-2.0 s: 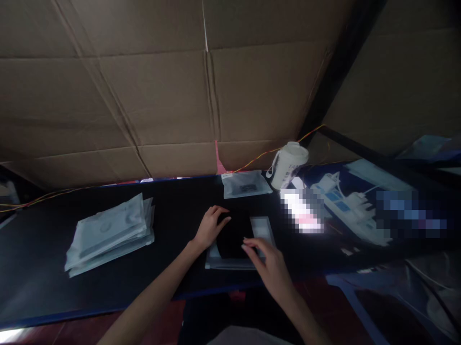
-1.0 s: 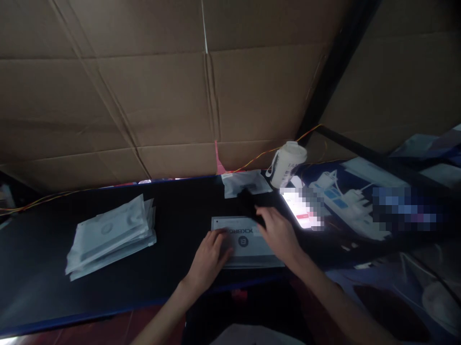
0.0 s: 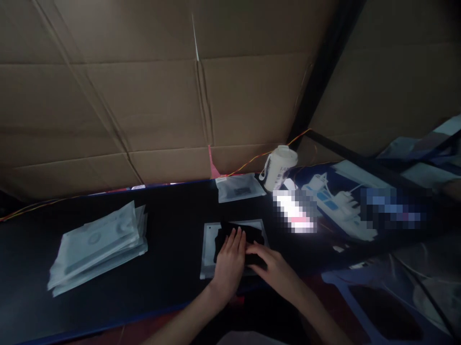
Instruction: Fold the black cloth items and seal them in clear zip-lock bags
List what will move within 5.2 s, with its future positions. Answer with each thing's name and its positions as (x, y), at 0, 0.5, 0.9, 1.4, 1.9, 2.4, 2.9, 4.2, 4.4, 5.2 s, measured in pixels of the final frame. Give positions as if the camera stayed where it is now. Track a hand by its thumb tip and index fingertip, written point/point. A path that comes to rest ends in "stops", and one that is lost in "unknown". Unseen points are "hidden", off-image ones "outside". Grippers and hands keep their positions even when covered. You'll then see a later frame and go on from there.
black cloth: (243, 240) (216, 231) (227, 253) (245, 289) (237, 272) (242, 274) hidden hidden hidden hidden
frosted zip-lock bag with logo: (232, 249) (232, 249) (233, 248) (229, 245) (226, 244) (230, 241) (234, 241) (239, 243) (241, 244) (240, 240)
left hand: (238, 249)/(245, 233) (217, 235)/(218, 227) unknown
right hand: (256, 265)/(245, 254) (248, 274)/(246, 259) (243, 268)/(236, 260) (249, 265)/(236, 255) (240, 239)/(230, 237) (263, 252)/(249, 246) (265, 261)/(247, 253) (235, 260)/(222, 255) (240, 253)/(226, 247) (235, 275)/(227, 250)

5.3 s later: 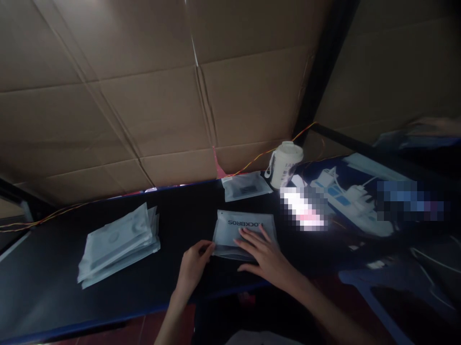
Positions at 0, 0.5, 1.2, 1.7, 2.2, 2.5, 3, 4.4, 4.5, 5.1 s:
frosted zip-lock bag with logo: (244, 237) (252, 236) (241, 235) (229, 245) (233, 246) (233, 244) (233, 243) (197, 200) (199, 196) (201, 193)
left hand: (215, 244)/(215, 247) (227, 258)/(225, 265) (217, 257)/(216, 265) (198, 264)/(198, 273) (202, 247)/(202, 243) (234, 235)/(234, 221) unknown
right hand: (241, 268)/(234, 242) (228, 270)/(225, 272) (238, 258)/(236, 258) (270, 254)/(266, 252) (265, 258)/(262, 246) (238, 231)/(234, 219) (238, 234)/(236, 219) (263, 256)/(262, 239) stops

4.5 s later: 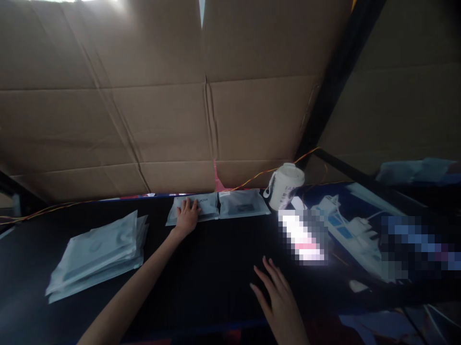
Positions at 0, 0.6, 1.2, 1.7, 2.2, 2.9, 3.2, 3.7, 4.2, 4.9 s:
frosted zip-lock bag with logo: (97, 248) (97, 248) (92, 252) (165, 262) (226, 270) (216, 266) (216, 263) (216, 262) (217, 261) (221, 260)
left hand: (198, 209)/(196, 201) (171, 226)/(170, 213) (132, 253)/(131, 249) (197, 271)/(202, 269) (264, 301)/(268, 304) (252, 298)/(256, 294) (250, 294)/(253, 292) (248, 292)/(252, 294) (249, 291)/(251, 292) (240, 286)/(244, 288)
right hand: (254, 288)/(255, 267) (254, 292)/(255, 269) (254, 295)/(254, 271) (264, 298)/(262, 283) (266, 284)/(267, 281) (251, 276)/(263, 291) (251, 276)/(262, 293) (248, 280)/(251, 288) (253, 287)/(250, 291) (264, 281)/(261, 284)

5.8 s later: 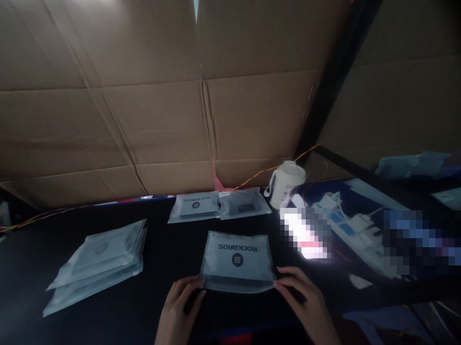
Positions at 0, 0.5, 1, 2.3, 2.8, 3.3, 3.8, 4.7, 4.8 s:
frosted zip-lock bag with logo: (238, 261) (241, 257) (238, 256) (235, 260) (238, 266) (242, 266) (240, 284) stops
black cloth: hidden hidden hidden hidden (220, 303) (303, 238) (234, 259) stops
left hand: (205, 290)/(206, 283) (212, 285)/(212, 275) (210, 286)/(211, 278) (216, 291)/(220, 289) (199, 286)/(201, 284) (210, 295)/(213, 294) (207, 296)/(210, 296) (231, 241)/(232, 236) (230, 241)/(231, 237)
right hand: (280, 286)/(277, 284) (270, 284)/(267, 272) (265, 285)/(264, 274) unknown

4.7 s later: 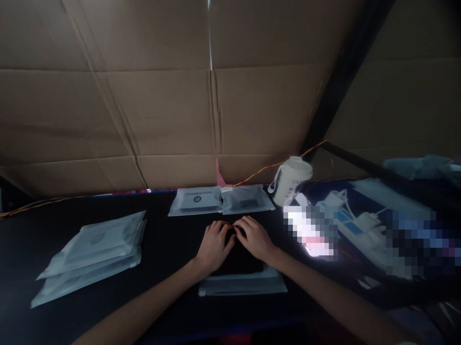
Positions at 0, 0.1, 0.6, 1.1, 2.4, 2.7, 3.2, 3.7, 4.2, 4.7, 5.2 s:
right hand: (238, 229)/(233, 229) (238, 228)/(235, 227) (237, 231)/(241, 230) stops

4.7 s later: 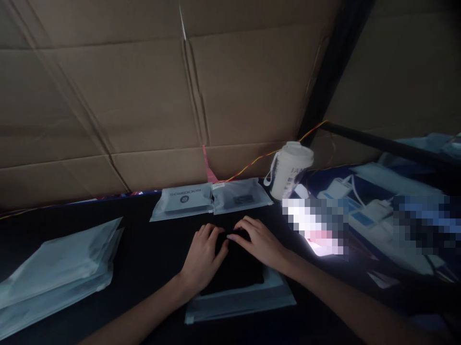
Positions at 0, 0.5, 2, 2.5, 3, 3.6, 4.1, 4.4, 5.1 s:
frosted zip-lock bag with logo: (240, 295) (240, 295) (240, 295) (240, 295) (240, 295) (240, 295) (240, 295) (257, 287) (256, 268)
black cloth: (236, 265) (236, 264) (235, 262) (235, 253) (239, 256) (211, 253) (228, 256) (226, 245) (225, 250)
left hand: (225, 240)/(226, 235) (225, 241)/(226, 235) (222, 236)/(225, 233) (219, 235)/(220, 222) (217, 237)/(221, 234) (181, 255)/(174, 233) (238, 282)/(233, 254) (237, 271)/(231, 244) (236, 269)/(231, 247)
right hand: (231, 236)/(233, 232) (231, 236)/(233, 233) (231, 237)/(235, 231) (234, 229)/(241, 227) (244, 222)/(233, 232) (233, 240)/(234, 239) (237, 231)/(236, 230) (263, 245)/(264, 243) (269, 249)/(261, 243)

